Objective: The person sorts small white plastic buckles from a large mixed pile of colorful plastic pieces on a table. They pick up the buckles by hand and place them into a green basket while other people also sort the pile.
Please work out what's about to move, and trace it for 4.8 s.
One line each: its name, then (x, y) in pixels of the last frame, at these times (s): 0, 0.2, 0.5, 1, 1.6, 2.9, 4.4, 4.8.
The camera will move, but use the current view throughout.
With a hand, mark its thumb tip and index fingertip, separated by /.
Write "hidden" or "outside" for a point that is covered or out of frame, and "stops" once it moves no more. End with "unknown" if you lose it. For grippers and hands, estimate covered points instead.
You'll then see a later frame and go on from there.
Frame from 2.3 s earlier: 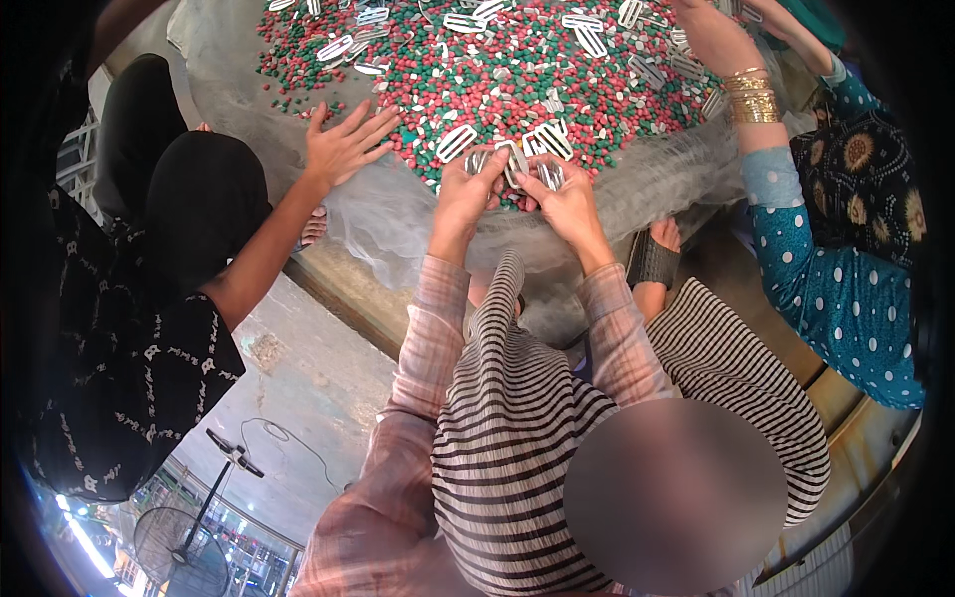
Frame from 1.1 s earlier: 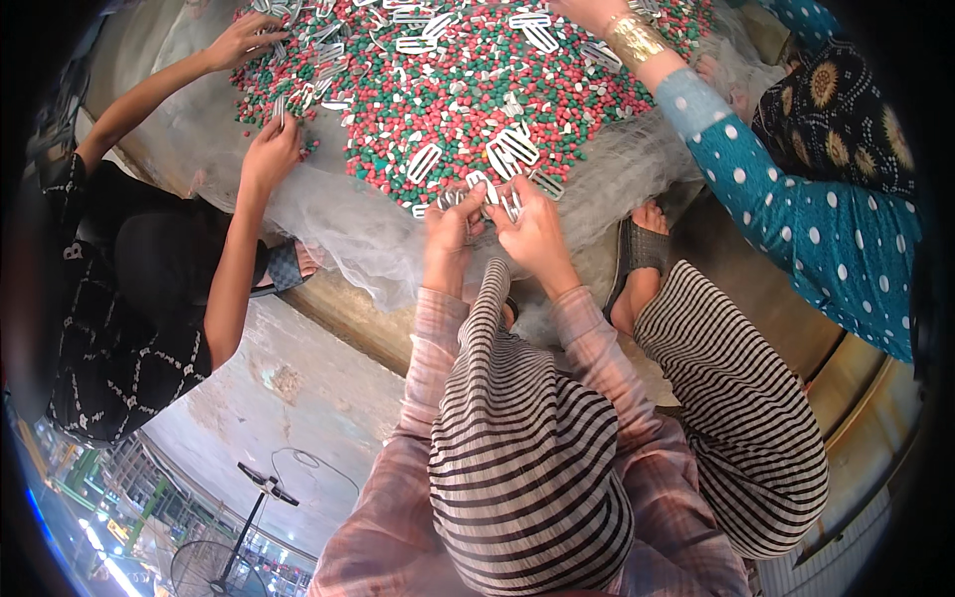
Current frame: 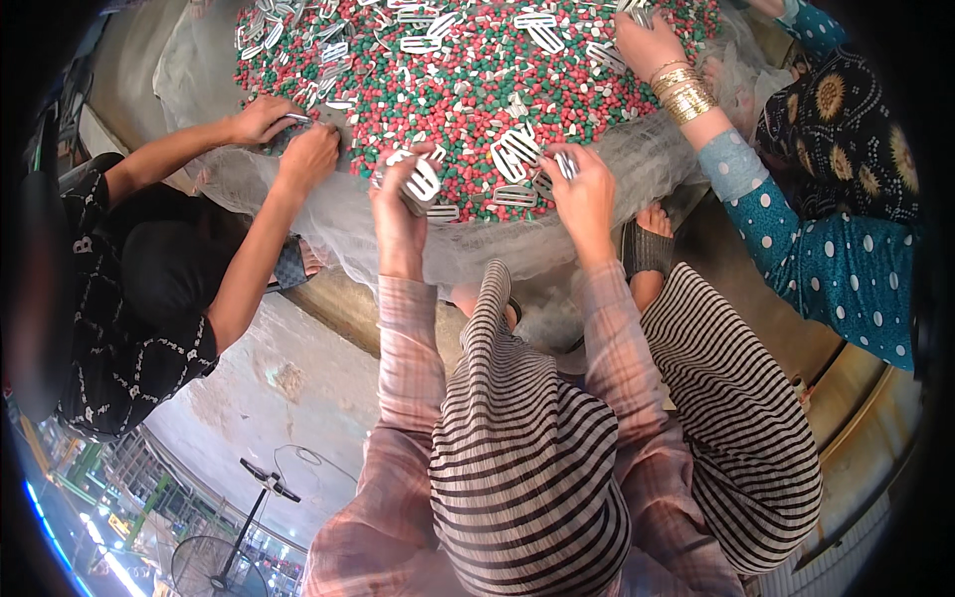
bunch of white buckles: (416, 178) (420, 171) (505, 154) (390, 118) (460, 58) (428, 184) (365, 213) (403, 202)
bunch of white buckles: (564, 164) (520, 151) (585, 146) (488, 102) (543, 111) (589, 209) (566, 120) (505, 174)
left hand: (414, 160)/(405, 142) (432, 152)/(420, 123) (520, 162)/(495, 148) (411, 110)/(414, 87) (475, 67)/(458, 57) (428, 154)/(440, 138) (365, 199)/(375, 175) (421, 190)/(413, 154)
right hand: (537, 163)/(550, 154) (514, 154)/(531, 141) (571, 126)/(576, 119) (491, 118)/(486, 91) (516, 109)/(527, 110) (597, 168)/(581, 163) (549, 128)/(557, 114) (500, 144)/(484, 138)

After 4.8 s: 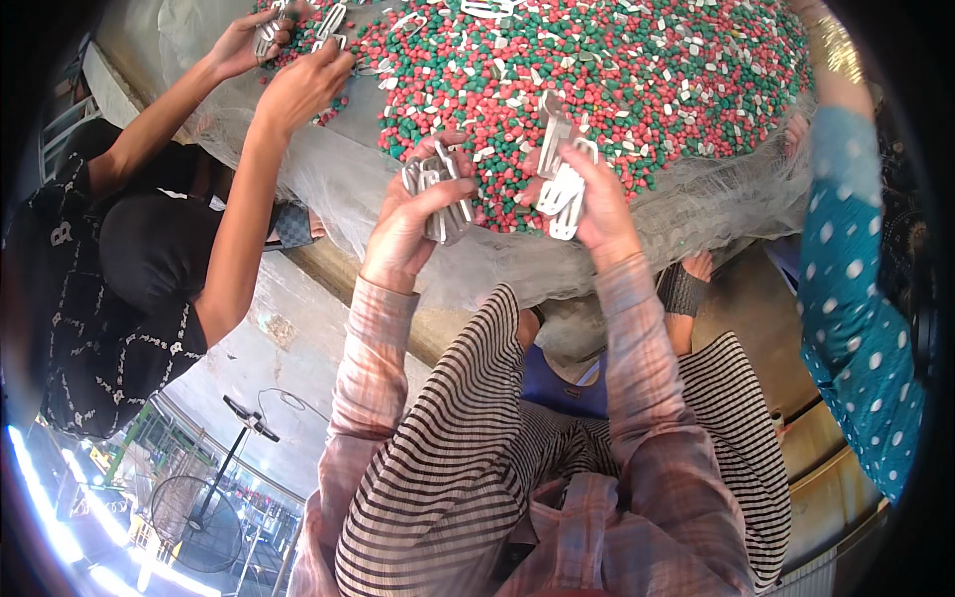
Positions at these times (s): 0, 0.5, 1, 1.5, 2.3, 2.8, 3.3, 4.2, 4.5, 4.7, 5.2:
bunch of white buckles: (442, 194) (505, 170) hidden hidden hidden hidden hidden hidden hidden hidden hidden
bunch of white buckles: (563, 179) (531, 191) (615, 213) (562, 175) hidden hidden hidden hidden hidden hidden hidden
left hand: (468, 186)/(460, 136) (523, 215)/(497, 162) (551, 91)/(534, 80) (517, 163)/(518, 134) (432, 203)/(433, 175) (438, 166)/(439, 131) (464, 148)/(412, 88) (441, 136)/(390, 81) (485, 137)/(465, 66) (475, 154)/(476, 109) (496, 143)/(439, 60)
right hand: (566, 145)/(544, 129) (527, 156)/(511, 137) (632, 193)/(603, 160) (555, 152)/(551, 129) unknown

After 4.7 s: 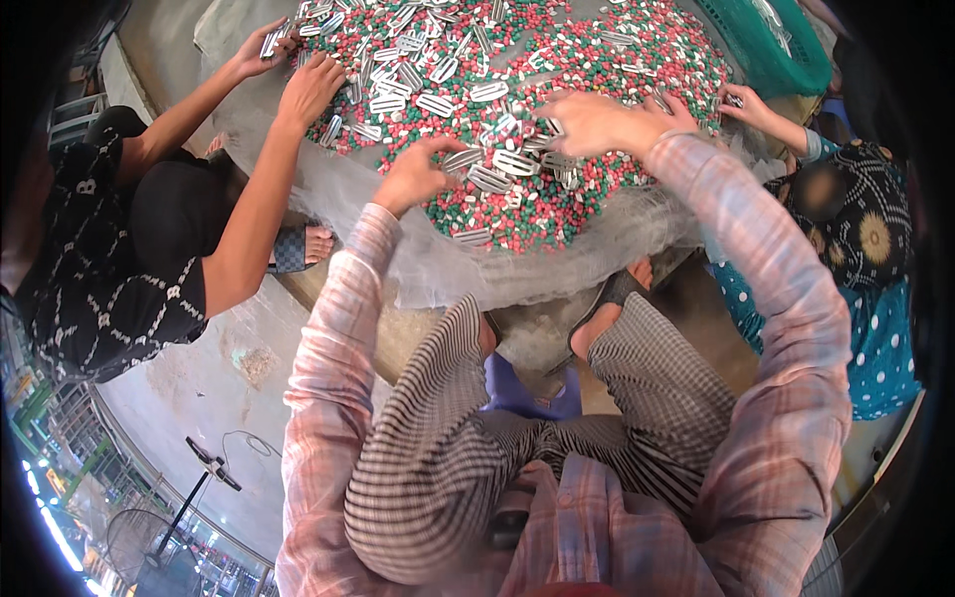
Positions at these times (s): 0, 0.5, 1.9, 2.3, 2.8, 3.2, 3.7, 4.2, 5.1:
bunch of white buckles: hidden hidden (455, 134) (510, 161) (565, 153) (457, 90) (521, 128) (611, 196) (525, 150)
bunch of white buckles: hidden hidden hidden hidden hidden hidden hidden (636, 165) (586, 176)
left hand: (459, 189)/(464, 152) (477, 182)/(438, 109) (450, 122)/(457, 112) (510, 151)/(517, 142) (586, 168)/(588, 132) (471, 87)/(481, 72) (540, 139)/(526, 125) (591, 196)/(622, 184) (542, 161)/(523, 145)
right hand: (558, 148)/(540, 116) (551, 128)/(568, 104) (591, 154)/(577, 128) (564, 152)/(562, 140) (590, 134)/(570, 128) (615, 151)/(612, 151) (592, 197)/(628, 149) (634, 175)/(632, 169) (583, 192)/(599, 172)

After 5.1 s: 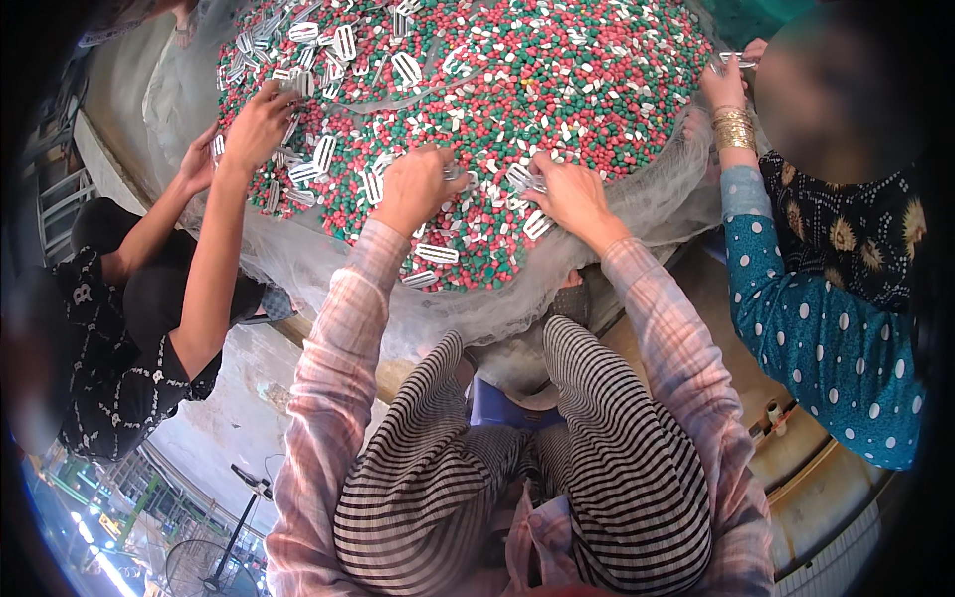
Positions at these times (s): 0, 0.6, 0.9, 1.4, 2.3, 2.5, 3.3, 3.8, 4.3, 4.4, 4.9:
bunch of white buckles: (452, 172) (441, 197) (467, 215) (465, 103) (410, 161) (400, 167) (335, 195) (396, 166) (350, 213) (381, 189) (333, 241)
bunch of white buckles: (527, 179) (586, 161) (690, 166) (499, 184) (566, 158) (585, 166) (542, 190) (557, 192) (565, 200) (555, 209) (565, 207)
left hand: (471, 179)/(449, 165) (458, 149)/(461, 153) (481, 169)/(490, 200) (506, 83)/(503, 88) (443, 164)/(433, 160) (403, 137)/(415, 142) (325, 160)/(333, 171) (408, 178)/(398, 156) (350, 183)/(361, 174) (409, 193)/(391, 182) (335, 211)/(336, 203)
right hand: (526, 197)/(540, 170) (566, 153)/(570, 148) (666, 129)/(664, 120) (520, 127)/(506, 114) (552, 176)/(559, 156) (572, 178)/(567, 170) (545, 196)/(535, 167) (552, 203)/(556, 183) (543, 220)/(542, 198) (553, 223)/(551, 197) (548, 207)/(538, 192)

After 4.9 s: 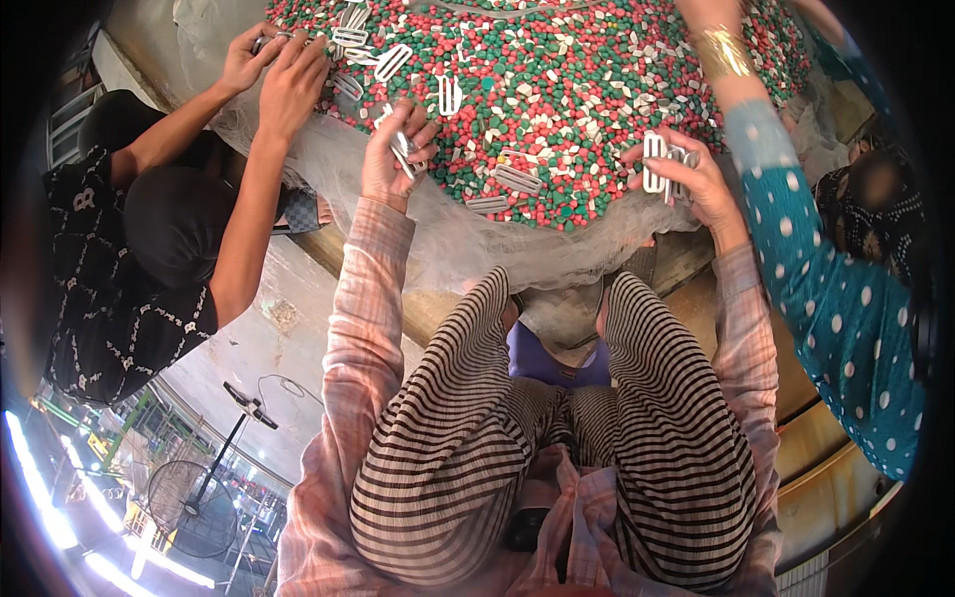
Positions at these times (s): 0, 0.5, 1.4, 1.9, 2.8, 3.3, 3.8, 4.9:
bunch of white buckles: (400, 145) (514, 137) (439, 135) (523, 158) (427, 184) (483, 66) hidden hidden
bunch of white buckles: (666, 166) (665, 144) (611, 148) (651, 148) (511, 188) (678, 17) hidden hidden
left hand: (410, 112)/(411, 103) (519, 144)/(516, 125) (472, 132)/(477, 114) (512, 166)/(521, 143) (424, 172)/(444, 149) (523, 24)/(523, 31) unknown
right hand: (651, 161)/(639, 143) (640, 129)/(638, 120) (590, 170)/(597, 137) (633, 135)/(618, 120) (532, 210)/(525, 189) outside unknown

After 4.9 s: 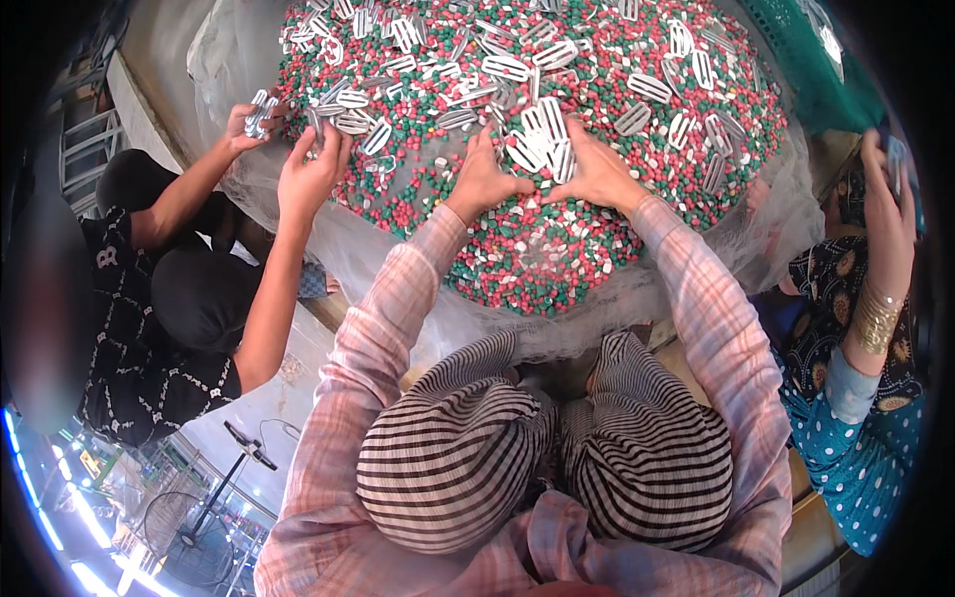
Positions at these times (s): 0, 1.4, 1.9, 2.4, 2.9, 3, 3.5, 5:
bunch of white buckles: hidden (457, 135) (437, 149) (442, 153) (427, 219) (430, 233) (497, 260) (619, 138)
bunch of white buckles: hidden (652, 143) (602, 166) (555, 154) (592, 202) (615, 207) (661, 125) (724, 158)
left hand: (532, 189)/(490, 124) (476, 146)/(458, 131) (436, 130)/(436, 134) (457, 159)/(435, 135) (432, 218)/(435, 196) (444, 214)/(449, 202) (505, 267)/(496, 247) (608, 152)/(610, 131)
right hand: (552, 200)/(566, 114) (624, 146)/(640, 147) (594, 173)/(599, 160) (536, 175)/(542, 149) (584, 211)/(577, 206) (601, 211)/(592, 206) (644, 119)/(655, 110) (714, 161)/(731, 153)

